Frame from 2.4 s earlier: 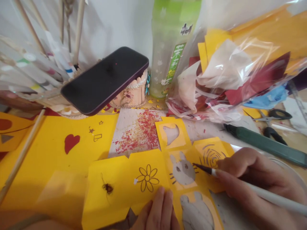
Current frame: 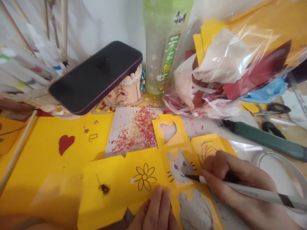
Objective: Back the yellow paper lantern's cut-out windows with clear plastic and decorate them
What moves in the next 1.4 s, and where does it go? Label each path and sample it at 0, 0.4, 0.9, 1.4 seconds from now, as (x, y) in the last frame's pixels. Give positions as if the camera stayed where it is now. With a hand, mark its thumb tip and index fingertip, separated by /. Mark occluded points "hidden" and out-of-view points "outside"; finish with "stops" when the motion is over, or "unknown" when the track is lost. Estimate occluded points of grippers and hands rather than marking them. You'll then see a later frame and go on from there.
white marker with black tip: (252, 192) (250, 186) (249, 192) (258, 174)
right hand: (200, 169)/(222, 187) (202, 164)/(224, 182) (199, 170)/(221, 187) (212, 155)/(237, 173)

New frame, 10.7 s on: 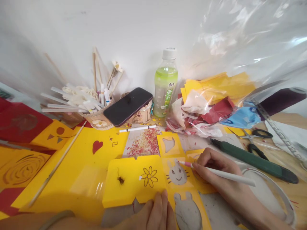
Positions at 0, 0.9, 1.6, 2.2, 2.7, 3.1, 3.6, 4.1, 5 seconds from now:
white marker with pink tip: (217, 172) (213, 172) (214, 173) (214, 171) (214, 171) (215, 172) (215, 174) (214, 172) (207, 176)
right hand: (192, 159)/(206, 172) (189, 160)/(202, 173) (189, 162)/(203, 173) (190, 160)/(204, 173) (190, 161)/(204, 173) (191, 160)/(204, 172) (190, 162)/(204, 174) (191, 161)/(204, 174) (187, 165)/(195, 175)

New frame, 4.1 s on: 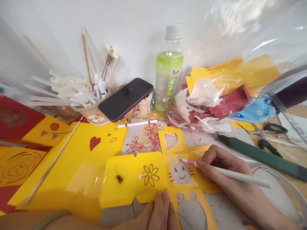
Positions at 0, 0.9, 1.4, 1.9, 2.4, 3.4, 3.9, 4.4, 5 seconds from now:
white marker with pink tip: (224, 172) (215, 177) (213, 178) (214, 176) (215, 178) (214, 177) (214, 177) (234, 172) (232, 179)
right hand: (197, 159)/(211, 173) (192, 164)/(201, 175) (190, 167)/(200, 178) (191, 166)/(199, 176) (192, 166)/(200, 177) (191, 166)/(200, 176) (191, 164)/(200, 174) (209, 157)/(218, 168) (201, 163)/(218, 174)

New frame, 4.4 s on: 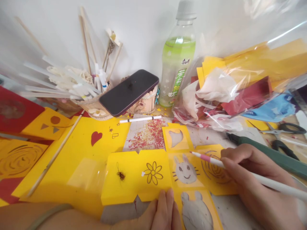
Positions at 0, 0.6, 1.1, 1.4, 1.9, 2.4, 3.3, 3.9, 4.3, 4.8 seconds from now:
white marker with pink tip: (249, 176) (247, 183) (222, 178) (223, 178) (227, 180) (224, 177) (225, 178) (222, 175) (225, 177) (225, 178)
right hand: (220, 158)/(229, 170) (210, 164)/(229, 177) (200, 166)/(212, 178) (201, 165)/(213, 177) (203, 165)/(215, 178) (200, 165)/(212, 176) (201, 164)/(213, 176) (200, 164)/(212, 175) (200, 163)/(212, 174) (202, 165)/(214, 177)

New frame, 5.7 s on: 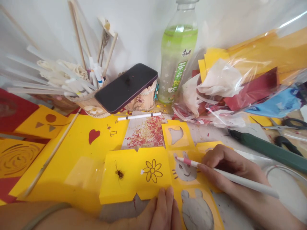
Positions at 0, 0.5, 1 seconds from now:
white marker with pink tip: (224, 174) (229, 178) (241, 175)
right hand: (200, 163)/(213, 174) (201, 163)/(215, 175) (210, 160)/(223, 171)

